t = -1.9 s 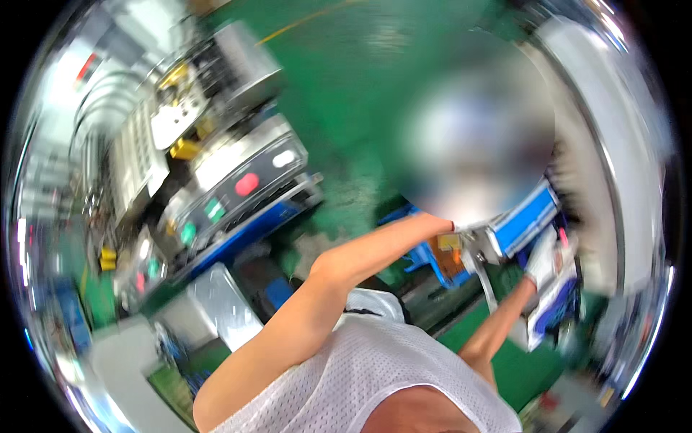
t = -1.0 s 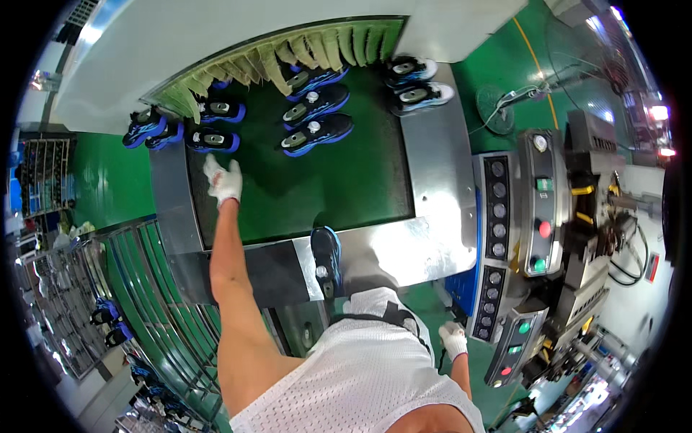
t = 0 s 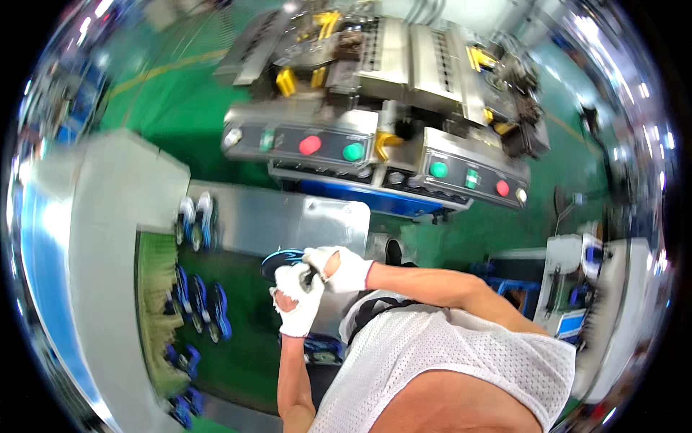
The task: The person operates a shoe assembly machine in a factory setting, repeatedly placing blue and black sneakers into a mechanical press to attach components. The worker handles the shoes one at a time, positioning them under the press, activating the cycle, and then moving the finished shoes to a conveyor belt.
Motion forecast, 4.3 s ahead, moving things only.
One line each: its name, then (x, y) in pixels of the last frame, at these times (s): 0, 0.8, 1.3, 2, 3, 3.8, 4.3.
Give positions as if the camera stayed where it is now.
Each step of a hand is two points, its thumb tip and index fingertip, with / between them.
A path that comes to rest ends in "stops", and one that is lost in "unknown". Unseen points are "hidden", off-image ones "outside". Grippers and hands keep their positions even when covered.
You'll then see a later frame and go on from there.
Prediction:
black and blue sneaker: (323, 349) (323, 349) (323, 349) (323, 349) (323, 349) (285, 346) (297, 330)
black and blue sneaker: (290, 266) (570, 171) (570, 170) (541, 146) (473, 96) hidden hidden
black and blue sneaker: hidden (509, 88) (486, 99) (478, 98) (304, 288) (275, 332) (275, 332)
left hand: (316, 278)/(308, 272) (486, 131)/(479, 107) (486, 101)/(473, 88) (470, 101)/(456, 93) (321, 289)/(305, 300) (302, 348)/(288, 361) (317, 328)/(302, 339)
right hand: (320, 275)/(309, 262) (549, 207)/(530, 185) (529, 215)/(521, 202) (527, 175)/(524, 175) (438, 126)/(451, 99) (342, 265)/(326, 243) (339, 310)/(323, 291)

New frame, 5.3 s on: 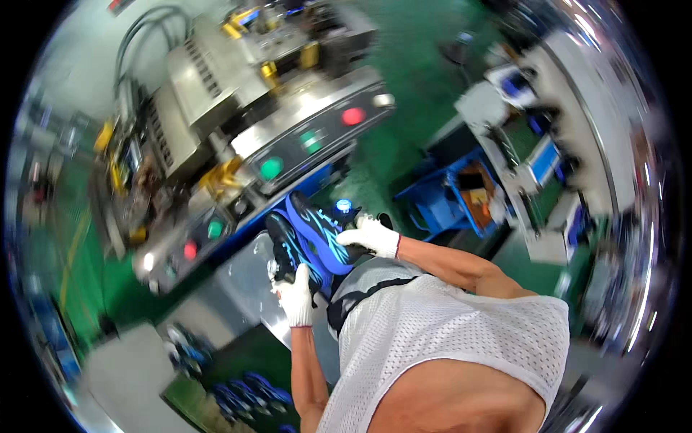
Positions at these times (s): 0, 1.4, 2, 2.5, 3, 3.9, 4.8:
black and blue sneaker: (293, 251) (534, 141) hidden hidden hidden hidden hidden
black and blue sneaker: (322, 233) (558, 197) hidden hidden hidden hidden hidden
black and blue sneaker: (268, 392) (268, 392) (263, 383) (239, 342) (206, 191) (197, 137) (145, 150)
black and blue sneaker: hidden hidden (129, 160) (129, 160) (129, 160) (113, 159) (304, 350)
left hand: (303, 266)/(274, 280) (353, 229)/(344, 233) (280, 375)/(267, 381) (256, 351)/(239, 349) (191, 214)/(180, 194) (111, 159)/(95, 167) (306, 353)/(304, 370)
right hand: (338, 241)/(353, 239) (411, 175)/(405, 163) (354, 206)/(348, 194) (264, 299)/(273, 290) (230, 223)/(216, 225) (215, 141)/(214, 140) (138, 153)/(143, 146)

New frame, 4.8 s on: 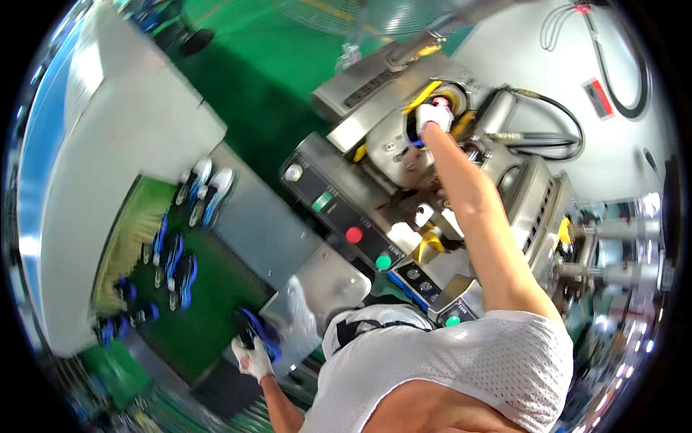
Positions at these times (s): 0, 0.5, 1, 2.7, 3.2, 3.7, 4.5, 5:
black and blue sneaker: hidden hidden hidden (535, 256) (524, 248) (406, 317) (288, 313) (284, 311)
black and blue sneaker: (144, 315) (144, 315) (144, 315) (470, 357) (483, 358) (532, 257) (531, 277) hidden
left hand: (256, 338)/(235, 336) (260, 336)/(242, 338) (155, 314)/(142, 321) (530, 272)/(525, 248) (532, 248)/(521, 236) (394, 339)/(398, 309) (302, 327)/(282, 320) (278, 344)/(255, 342)
right hand: (428, 107)/(433, 109) (419, 111)/(439, 94) (396, 260)/(408, 229) (477, 385)/(470, 383) (487, 378)/(487, 370) (530, 248)/(529, 250) (430, 302)/(450, 281) (296, 335)/(301, 310)

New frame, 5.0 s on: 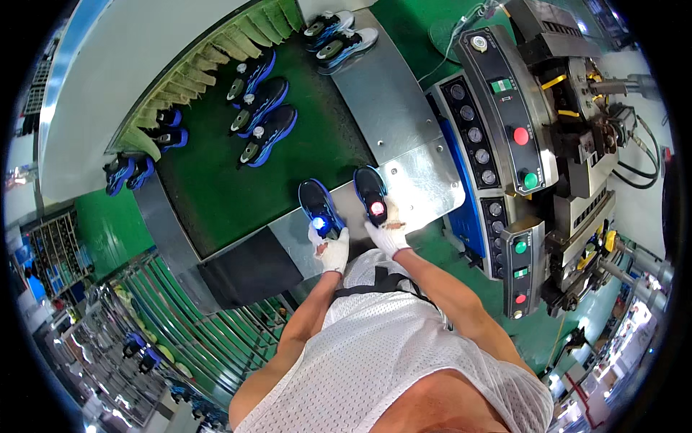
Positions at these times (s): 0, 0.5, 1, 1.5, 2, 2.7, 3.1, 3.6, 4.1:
black and blue sneaker: (371, 194) (446, 230) (447, 398) (441, 417) outside hidden hidden hidden hidden
black and blue sneaker: (320, 210) (428, 207) (474, 378) (470, 398) (466, 415) hidden hidden hidden hidden
black and blue sneaker: (268, 135) (268, 135) (268, 135) (268, 135) (268, 135) (282, 147) (419, 198) (551, 253) (574, 248)
left hand: (343, 232)/(315, 223) (412, 236)/(400, 217) (460, 368)/(476, 351) (455, 406)/(462, 403) (406, 206)/(394, 192) (284, 157)/(270, 140) (389, 219)/(398, 187) (500, 204)/(508, 183) (503, 186)/(513, 169)
right hand: (371, 225)/(388, 198) (440, 248)/(441, 247) (440, 393)/(436, 390) (417, 423)/(410, 430) (469, 312)/(475, 304) (451, 271)/(460, 266) (447, 218)/(423, 217) (540, 281)/(543, 236) (560, 278)/(560, 240)

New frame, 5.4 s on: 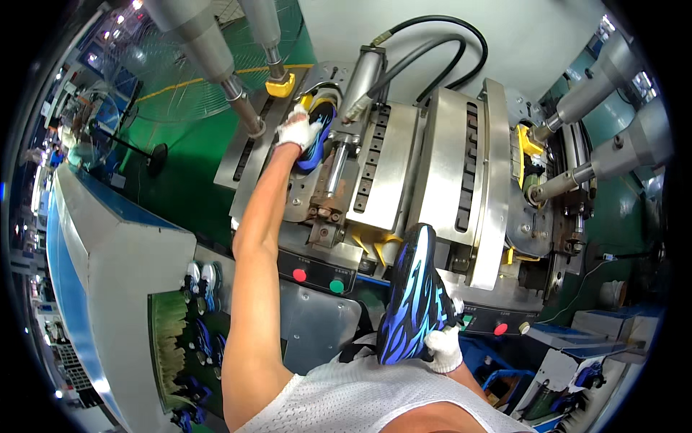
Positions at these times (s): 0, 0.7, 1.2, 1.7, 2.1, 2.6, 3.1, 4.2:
black and blue sneaker: (315, 132) (253, 327) (289, 380) stops
black and blue sneaker: (414, 296) (294, 138) (323, 134) (307, 139) (293, 151) hidden hidden hidden
black and blue sneaker: (197, 396) (197, 396) (197, 396) (197, 396) (197, 396) (205, 395) (224, 402) (539, 350)
left hand: (320, 125)/(303, 111) (265, 331)/(244, 319) (297, 382)/(279, 382) (296, 374)/(282, 377) (249, 390)/(241, 392) (201, 397)/(197, 397) (224, 404)/(221, 404) (511, 197)/(492, 179)
right hand: (421, 336)/(422, 306) (300, 124)/(307, 119) (330, 116)/(334, 109) (295, 145)/(300, 123) (359, 286)/(347, 257) (393, 328)/(397, 300) (339, 371)/(346, 348) (514, 362)/(508, 362)

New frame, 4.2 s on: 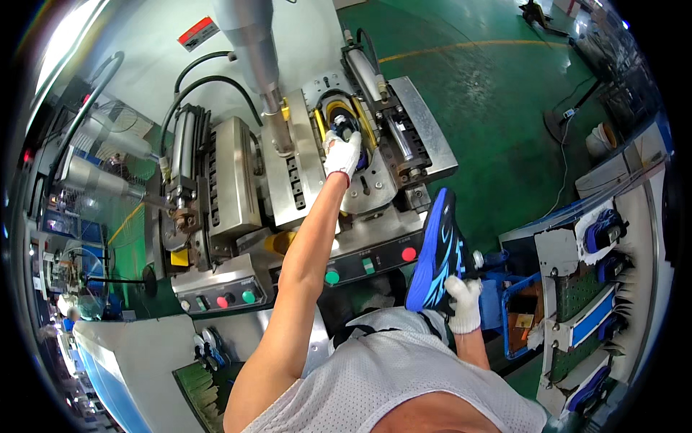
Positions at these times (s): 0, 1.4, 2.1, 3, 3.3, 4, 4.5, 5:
black and blue sneaker: (303, 395) (303, 395) (298, 394) (462, 337) (579, 298) (588, 297) hidden hidden
black and blue sneaker: (344, 130) (302, 370) (294, 370) (497, 361) (583, 354) (585, 356) hidden hidden
black and blue sneaker: (439, 252) (310, 161) (298, 214) hidden hidden hidden hidden hidden
black and blue sneaker: (260, 403) (260, 403) (260, 403) (260, 403) (260, 403) (260, 403) (260, 403) (279, 394)
left hand: (352, 138)/(331, 138) (314, 365)/(315, 374) (320, 388)/(311, 397) (444, 355)/(429, 316) (560, 311)/(565, 278) (385, 327)/(378, 325) (254, 400)/(250, 402) (279, 398)/(269, 399)
right hand: (446, 279)/(446, 282) (322, 171)/(330, 143) (321, 373)/(308, 352) (488, 358)/(485, 361) (569, 353)/(575, 360) (475, 295)/(477, 279) (412, 309)/(416, 294) (333, 349)/(335, 333)

